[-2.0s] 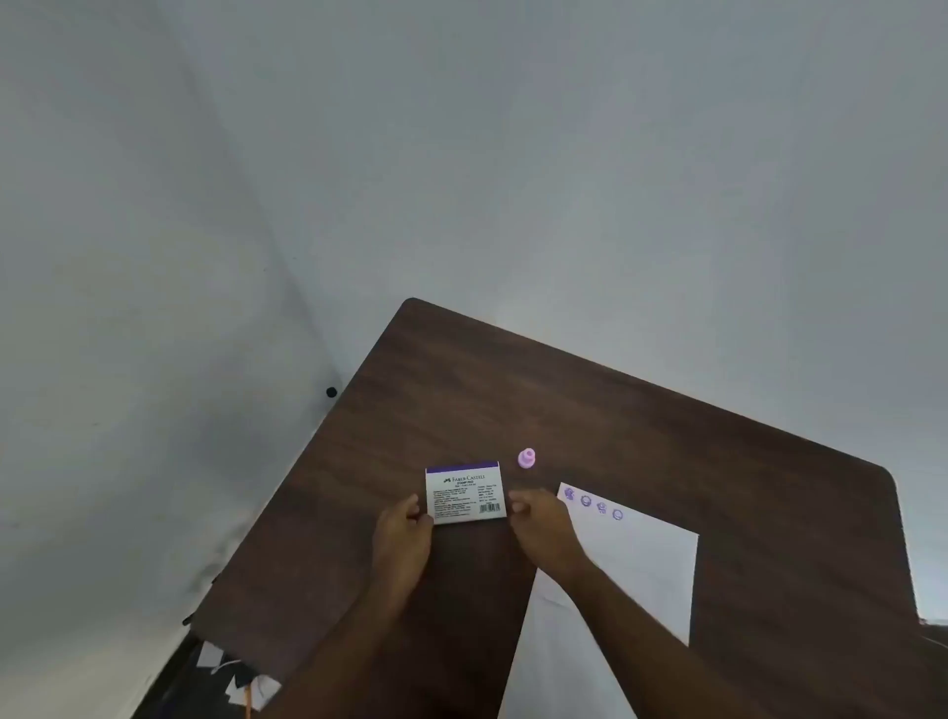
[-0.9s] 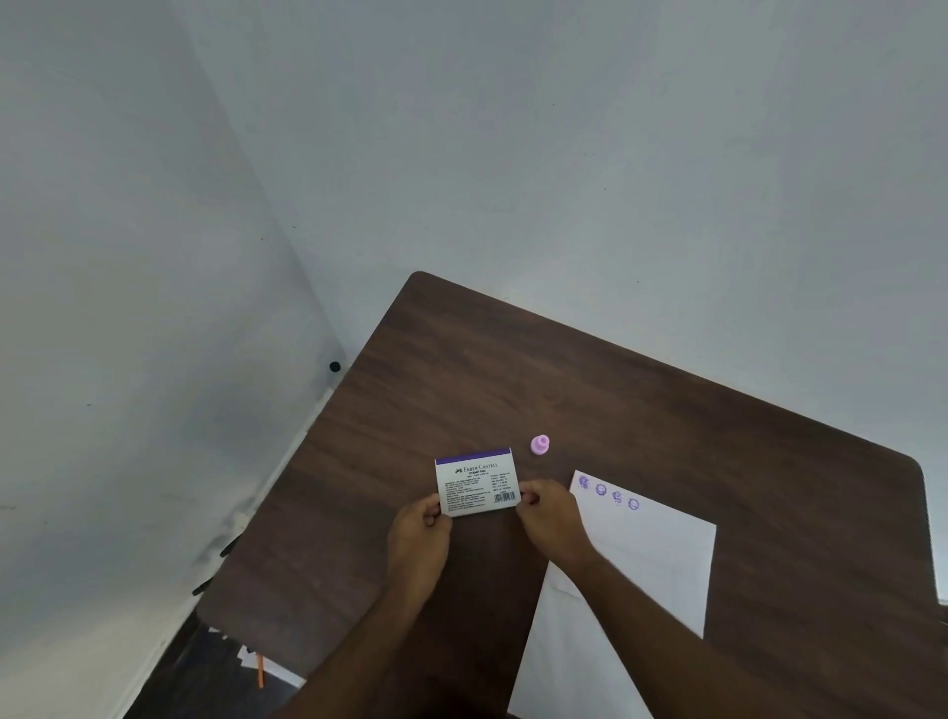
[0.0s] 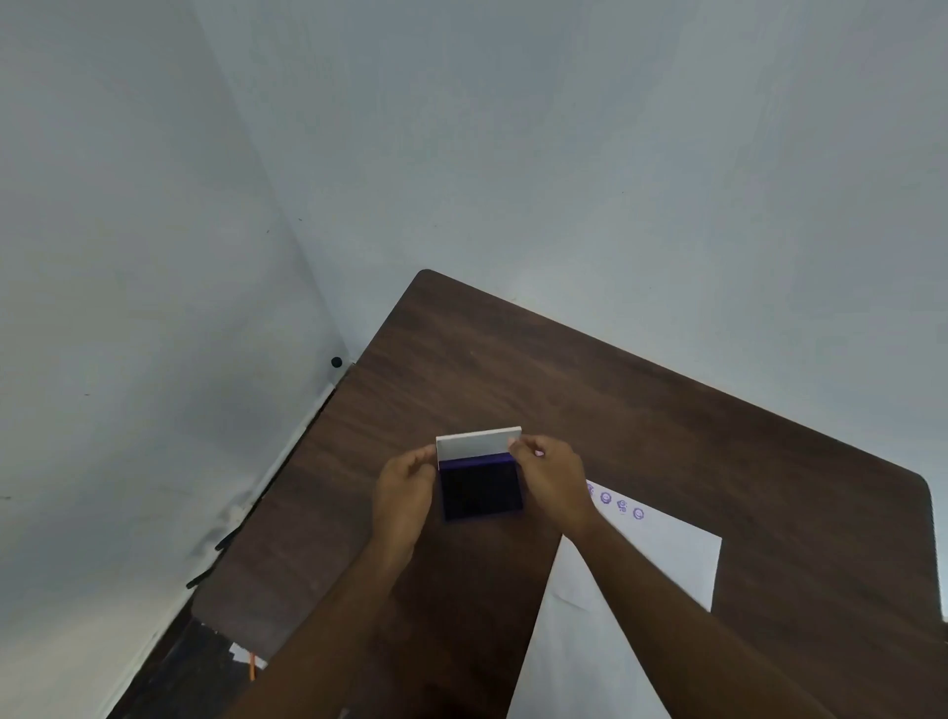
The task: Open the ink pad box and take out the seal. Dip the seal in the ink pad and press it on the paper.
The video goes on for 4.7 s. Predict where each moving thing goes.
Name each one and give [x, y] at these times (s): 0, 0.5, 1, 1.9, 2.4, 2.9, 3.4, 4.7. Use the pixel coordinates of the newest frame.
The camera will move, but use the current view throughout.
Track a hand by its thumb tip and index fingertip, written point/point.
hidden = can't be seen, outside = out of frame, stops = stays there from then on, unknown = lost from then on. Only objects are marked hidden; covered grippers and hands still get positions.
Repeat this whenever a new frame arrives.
purple ink pad box with white lid: [480, 474] [475, 460] [473, 460] [476, 448] stops
small pink seal stamp: hidden hidden hidden [548, 450] [559, 448] [569, 459] [566, 457] [498, 464]
round pink seal cap: hidden hidden hidden [545, 455] [548, 449] [556, 458] [552, 457] [412, 499]
left hand: [430, 470]/[448, 451] [434, 443]/[430, 430] [436, 448]/[431, 431] [498, 464]/[510, 446] [507, 467]/[519, 449] [561, 461]/[546, 437] [556, 456]/[549, 444] [418, 502]/[410, 488]
right hand: [514, 439]/[511, 443] [506, 436]/[498, 435] [501, 438]/[508, 420] [542, 462]/[546, 453] [552, 445]/[555, 448] [563, 461]/[565, 451] [558, 460]/[562, 451] [501, 465]/[494, 455]

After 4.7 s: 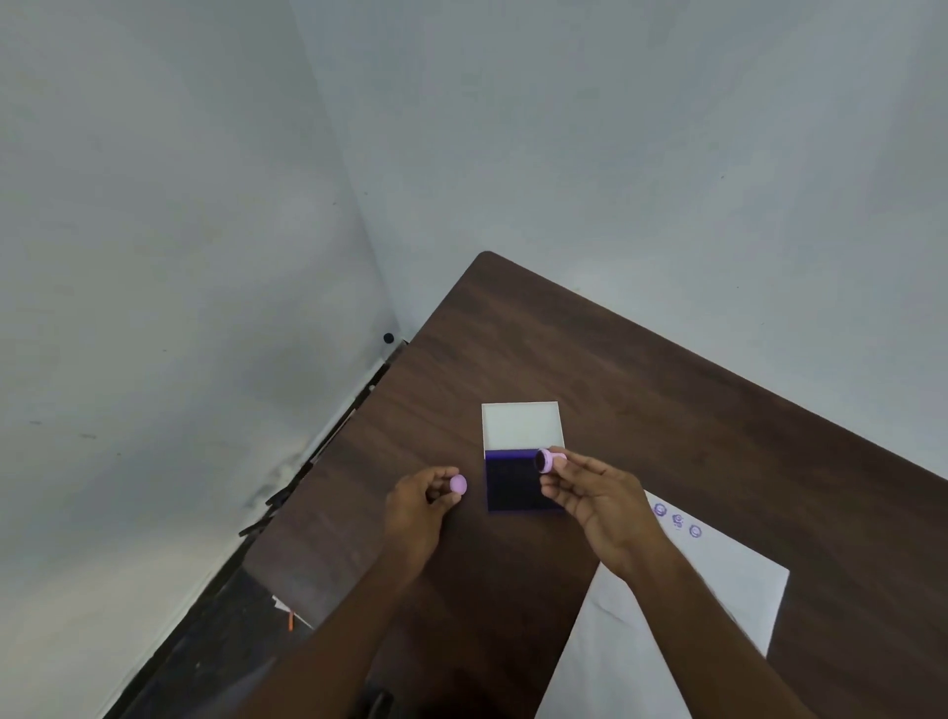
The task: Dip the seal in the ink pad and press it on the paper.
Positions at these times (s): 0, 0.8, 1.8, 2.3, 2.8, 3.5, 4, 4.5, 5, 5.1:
small pink seal stamp: [552, 461] [554, 454] [565, 454] [564, 457] [533, 480] [529, 483] [528, 484] [534, 481] [678, 547] [702, 557]
left hand: [464, 488]/[457, 473] [511, 471]/[510, 443] [571, 476]/[547, 436] [559, 491]/[534, 433] [522, 520]/[503, 448] [516, 516]/[502, 451] [518, 513]/[502, 449] [517, 523]/[505, 452] [615, 548]/[636, 523] [647, 566]/[658, 535]
right hand: [556, 463]/[549, 451] [562, 463]/[545, 451] [565, 466]/[539, 447] [576, 459]/[558, 453] [528, 478]/[534, 480] [523, 484]/[531, 475] [521, 485]/[535, 474] [530, 482]/[539, 477] [676, 541]/[674, 551] [698, 550]/[698, 558]

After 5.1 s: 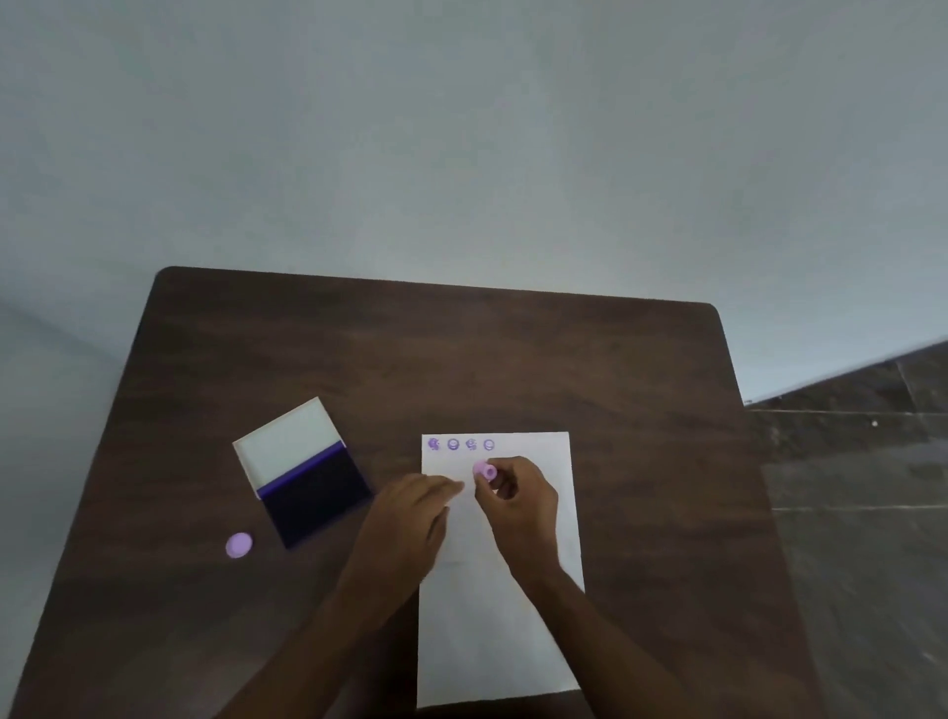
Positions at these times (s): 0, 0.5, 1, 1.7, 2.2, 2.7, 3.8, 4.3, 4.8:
small pink seal stamp: [486, 471] [517, 449] [511, 447] [509, 447] [507, 443] [508, 442] [516, 435] [534, 443] [466, 452]
left hand: [447, 508]/[449, 472] [490, 508]/[488, 466] [489, 511]/[490, 466] [486, 512]/[489, 465] [478, 508]/[485, 459] [471, 508]/[484, 456] [481, 500]/[488, 457] [490, 483]/[485, 451] [420, 491]/[409, 468]
right hand: [479, 468]/[485, 473] [510, 445]/[516, 449] [504, 445]/[512, 449] [500, 447]/[509, 447] [497, 447]/[509, 444] [498, 444]/[506, 444] [513, 428]/[513, 438] [526, 438]/[527, 452] [458, 451]/[464, 454]

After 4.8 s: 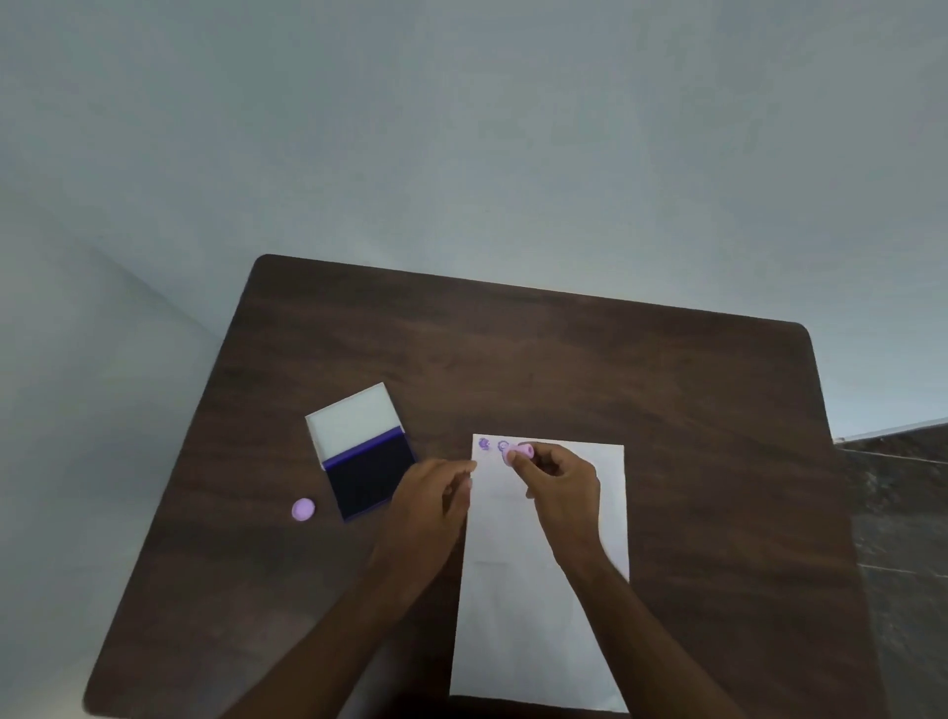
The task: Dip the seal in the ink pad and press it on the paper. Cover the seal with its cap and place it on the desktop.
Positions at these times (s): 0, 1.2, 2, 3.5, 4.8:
small pink seal stamp: [521, 452] [362, 491] [368, 482] [377, 491] [465, 421]
round pink seal cap: [302, 510] [308, 508] [300, 502] [356, 496] [455, 425]
left hand: [472, 483]/[464, 460] [317, 515]/[299, 495] [298, 505]/[304, 485] [363, 508]/[353, 487] [420, 453]/[422, 440]
right hand: [514, 449]/[519, 453] [349, 485]/[362, 486] [360, 485]/[363, 475] [368, 501]/[375, 487] [458, 415]/[461, 425]

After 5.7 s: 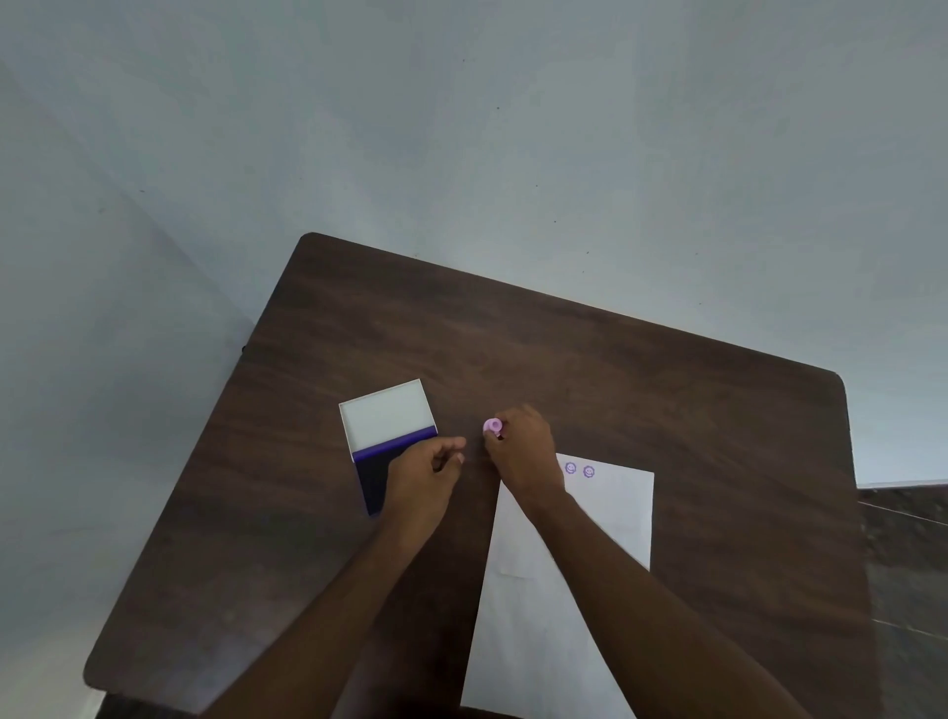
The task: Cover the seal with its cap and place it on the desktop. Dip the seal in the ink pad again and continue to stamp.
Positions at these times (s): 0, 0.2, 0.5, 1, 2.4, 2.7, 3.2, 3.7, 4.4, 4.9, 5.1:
round pink seal cap: [489, 430] [488, 429] [489, 431] [493, 435] [493, 435] [493, 435] [490, 433] [485, 428] [480, 434] [476, 436] [470, 437]
left hand: [456, 456]/[458, 438] [456, 456]/[456, 440] [455, 457]/[455, 439] [457, 463]/[457, 445] [473, 470]/[474, 453] [459, 462]/[460, 443] [451, 460]/[453, 441] [459, 452]/[456, 432] [483, 438]/[471, 419] [479, 439]/[471, 420] [476, 437]/[467, 424]
right hand: [494, 419]/[495, 435] [492, 419]/[494, 433] [491, 420]/[494, 433] [498, 437]/[498, 430] [529, 455]/[531, 450] [505, 443]/[516, 426] [491, 425]/[498, 430] [489, 421]/[496, 426] [488, 426]/[486, 434] [492, 427]/[483, 437] [496, 425]/[485, 434]

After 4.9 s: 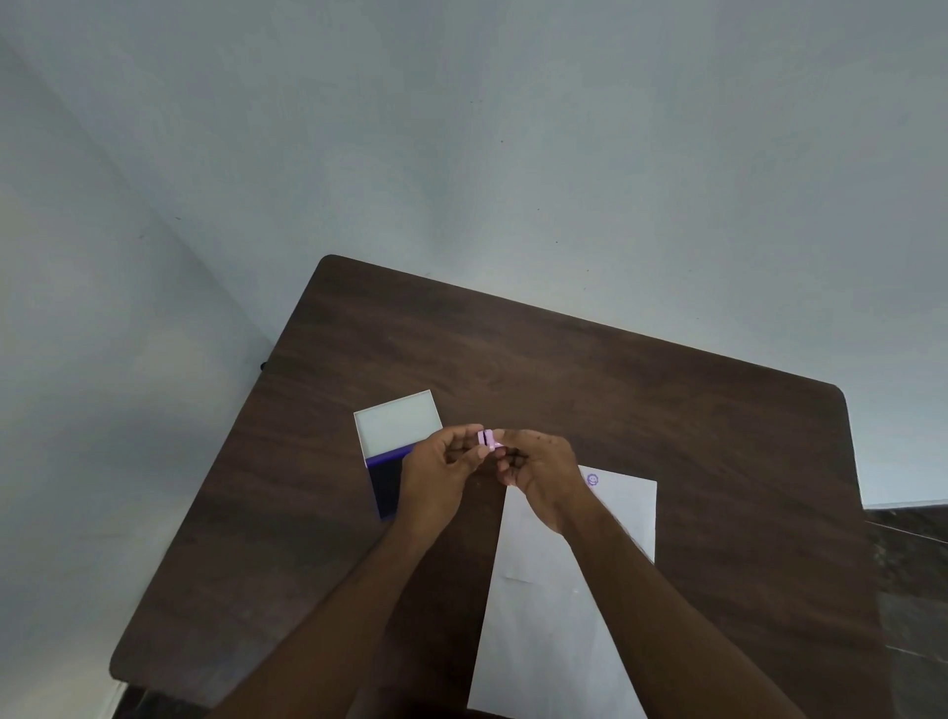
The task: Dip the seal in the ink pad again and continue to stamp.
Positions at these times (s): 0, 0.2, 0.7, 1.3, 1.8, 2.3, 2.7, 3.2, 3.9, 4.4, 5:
small pink seal stamp: [493, 440] [495, 437] [463, 454] [437, 457] [434, 455] [433, 460] [417, 477] [414, 481] [411, 480] [417, 471] [493, 452]
round pink seal cap: [481, 440] [476, 441] [364, 492] [334, 519] stops
left hand: [484, 444]/[477, 427] [481, 440]/[473, 430] [371, 502]/[362, 479] [343, 519]/[339, 507] [339, 517]/[328, 496] [377, 511]/[355, 474] [399, 516]/[368, 450] [398, 515]/[372, 452] [392, 512]/[365, 449] [397, 517]/[369, 448] [435, 497]/[413, 452]
right hand: [497, 433]/[489, 443] [501, 431]/[491, 439] [465, 454]/[456, 458] [444, 458]/[434, 459] [440, 457]/[430, 455] [433, 458]/[427, 467] [410, 472]/[419, 472] [407, 487]/[414, 475] [405, 481]/[416, 470] [411, 468]/[418, 473] [494, 451]/[479, 449]

